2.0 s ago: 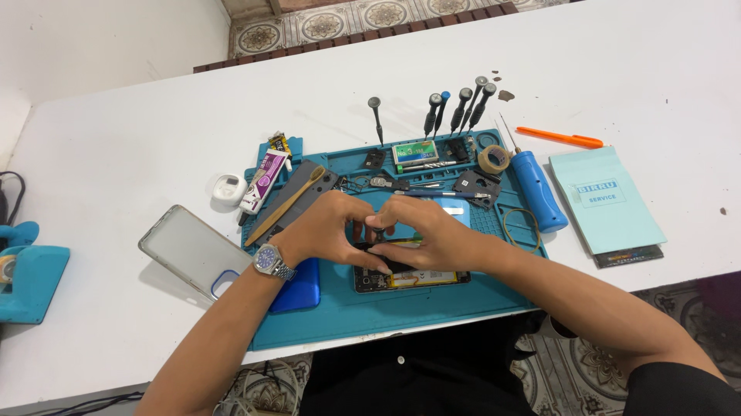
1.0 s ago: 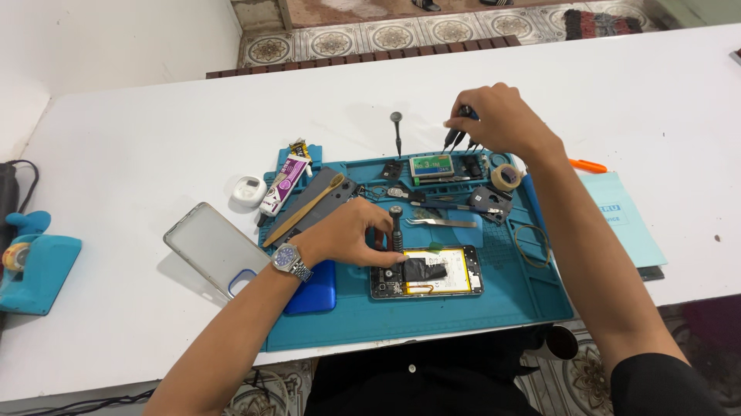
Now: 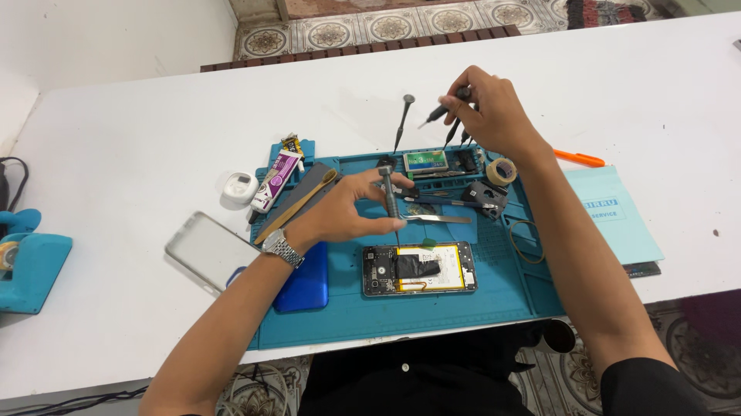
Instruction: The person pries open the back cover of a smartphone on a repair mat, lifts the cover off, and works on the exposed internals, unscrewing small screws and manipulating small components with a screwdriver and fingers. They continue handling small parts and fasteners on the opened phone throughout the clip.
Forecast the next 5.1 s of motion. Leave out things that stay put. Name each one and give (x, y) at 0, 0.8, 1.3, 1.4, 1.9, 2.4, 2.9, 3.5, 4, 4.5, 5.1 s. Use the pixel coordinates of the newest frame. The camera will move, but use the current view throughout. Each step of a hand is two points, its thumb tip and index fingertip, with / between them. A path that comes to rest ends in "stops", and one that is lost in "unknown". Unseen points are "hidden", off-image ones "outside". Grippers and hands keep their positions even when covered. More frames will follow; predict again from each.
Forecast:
gray precision screwdriver with cross-marked cap: (390, 201) (359, 233) (357, 247) (358, 248) (367, 257) (374, 262) (325, 181) (319, 184) (326, 182) (317, 181) (319, 178)
dark gray precision screwdriver: (443, 109) (410, 197) (404, 209) (404, 210) (403, 214) (404, 215) (416, 175) (380, 210) (379, 208) stops
left hand: (398, 230)/(394, 224) (403, 218)/(401, 206) (397, 224)/(402, 219) (400, 228)/(403, 221) (407, 243)/(410, 229) (410, 245)/(416, 232) (351, 168)/(359, 186) (298, 147)/(322, 180) (302, 149)/(332, 172) (295, 150)/(322, 175) (308, 154)/(328, 172)
right hand: (441, 96)/(452, 93) (425, 164)/(413, 188) (410, 180)/(398, 215) (409, 180)/(397, 216) (407, 184)/(391, 212) (406, 185)/(387, 208) (445, 150)/(433, 167) (400, 210)/(398, 204) (399, 209)/(394, 203) (397, 207)/(376, 202) (397, 204)/(376, 199)

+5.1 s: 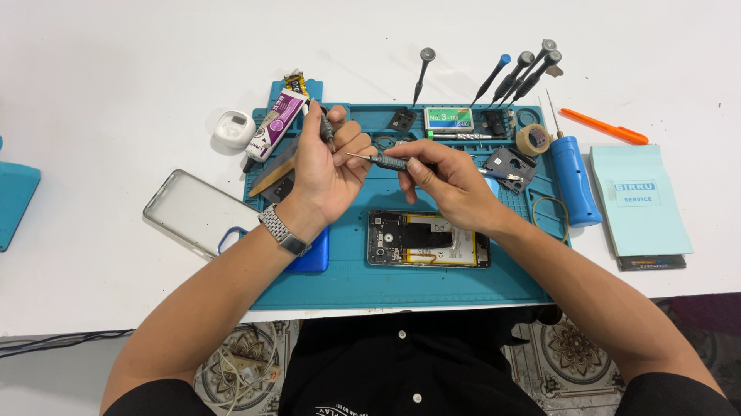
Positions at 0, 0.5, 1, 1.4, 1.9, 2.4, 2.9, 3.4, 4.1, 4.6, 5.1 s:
gray precision screwdriver with cross-marked cap: (324, 127) (312, 114) (356, 127) (361, 129) (367, 132) stops
dark gray precision screwdriver: (394, 163) (409, 170) (420, 170) (420, 170) (402, 189) (397, 185) (386, 191) stops
left hand: (313, 98)/(335, 122) (300, 79)/(318, 107) (376, 120)/(375, 145) (384, 122)/(378, 146) (390, 127)/(377, 150) stops
right hand: (408, 164)/(385, 157) (412, 161)/(413, 160) (407, 160)/(420, 167) (404, 173)/(413, 152) (393, 195)/(401, 178) (381, 195)/(395, 157) (393, 197)/(367, 156) (379, 214)/(359, 170) (384, 210)/(361, 176) stops

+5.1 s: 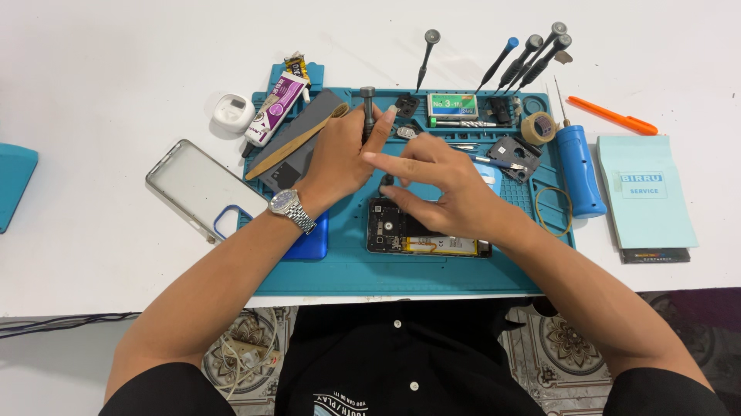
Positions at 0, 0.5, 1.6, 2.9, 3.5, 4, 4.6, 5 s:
gray precision screwdriver with cross-marked cap: (369, 118) (370, 118) (373, 119) (377, 123) (397, 151) (401, 169) (406, 164) (404, 163)
dark gray precision screwdriver: (388, 181) (390, 176) (457, 91) (506, 62) stops
left hand: (394, 114)/(381, 136) (394, 115)/(382, 136) (397, 117)/(386, 138) (401, 124)/(389, 143) (416, 172)/(405, 167) (416, 192)/(403, 182) (411, 187)/(379, 185) (412, 185)/(379, 184)
right hand: (388, 198)/(365, 160) (389, 192)/(370, 144) (452, 99)/(477, 54) (504, 68)/(532, 15) (402, 163)/(405, 141) (398, 176)/(398, 161) stops

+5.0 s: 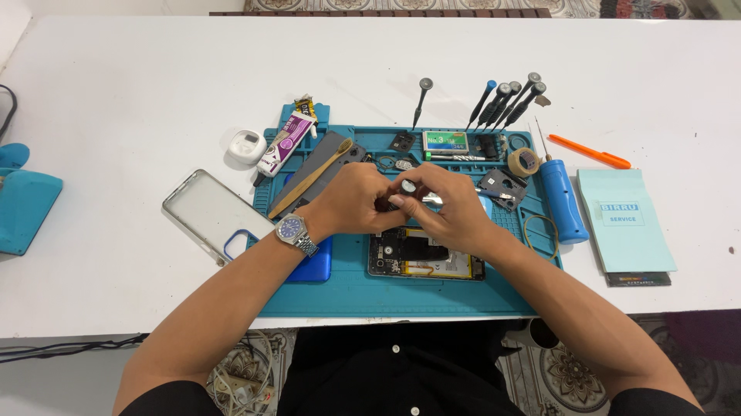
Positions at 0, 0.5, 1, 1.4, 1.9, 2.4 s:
gray precision screwdriver with cross-marked cap: (402, 193) (402, 196) (388, 197) (390, 198) (384, 203) (385, 207)
left hand: (409, 214)/(378, 213) (390, 217)/(378, 208) (373, 151)/(381, 173) (389, 157)/(386, 183) (384, 150)/(391, 185) (385, 150)/(390, 189)
right hand: (395, 202)/(395, 186) (396, 207)/(392, 175) (389, 216)/(388, 190) (390, 212)/(392, 188) (389, 222)/(380, 195) (398, 206)/(384, 201)

